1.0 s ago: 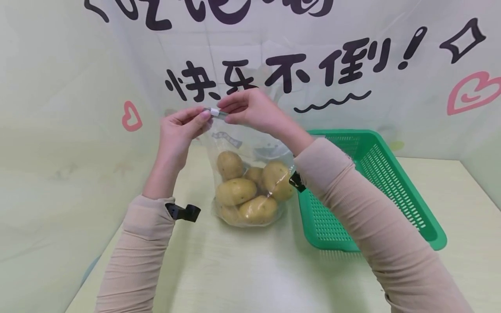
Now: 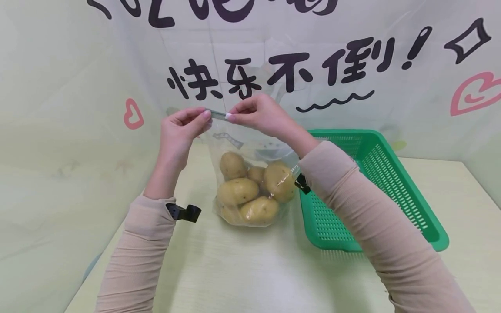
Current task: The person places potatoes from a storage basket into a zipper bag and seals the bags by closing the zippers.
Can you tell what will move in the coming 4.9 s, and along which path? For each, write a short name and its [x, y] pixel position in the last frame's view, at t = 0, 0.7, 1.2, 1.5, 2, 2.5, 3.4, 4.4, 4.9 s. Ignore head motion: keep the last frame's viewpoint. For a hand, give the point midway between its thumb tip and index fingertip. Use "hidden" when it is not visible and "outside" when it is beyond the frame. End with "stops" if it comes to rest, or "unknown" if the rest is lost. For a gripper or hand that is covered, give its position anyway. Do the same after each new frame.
left hand: [203, 112] [197, 111] [192, 111] [192, 111] [191, 110] [186, 110] stops
right hand: [221, 119] [221, 123] [227, 122] [224, 120] [229, 120] [236, 119] [259, 119] [280, 119] [294, 120]

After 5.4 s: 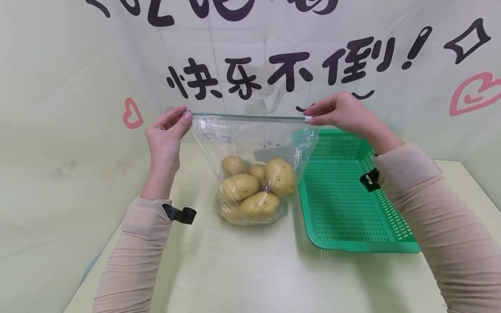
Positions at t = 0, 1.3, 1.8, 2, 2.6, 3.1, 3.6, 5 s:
clear zipper bag of potatoes: [253, 170] [253, 172] [252, 171] [251, 170] [249, 168] [245, 182] [249, 172] [248, 173]
left hand: [183, 110] [184, 115] [180, 113] [175, 110] [161, 103] [158, 103] [173, 99] [188, 110]
right hand: [298, 119] [303, 126] [303, 123] [304, 121] [311, 120] [313, 127] [305, 115] [293, 115]

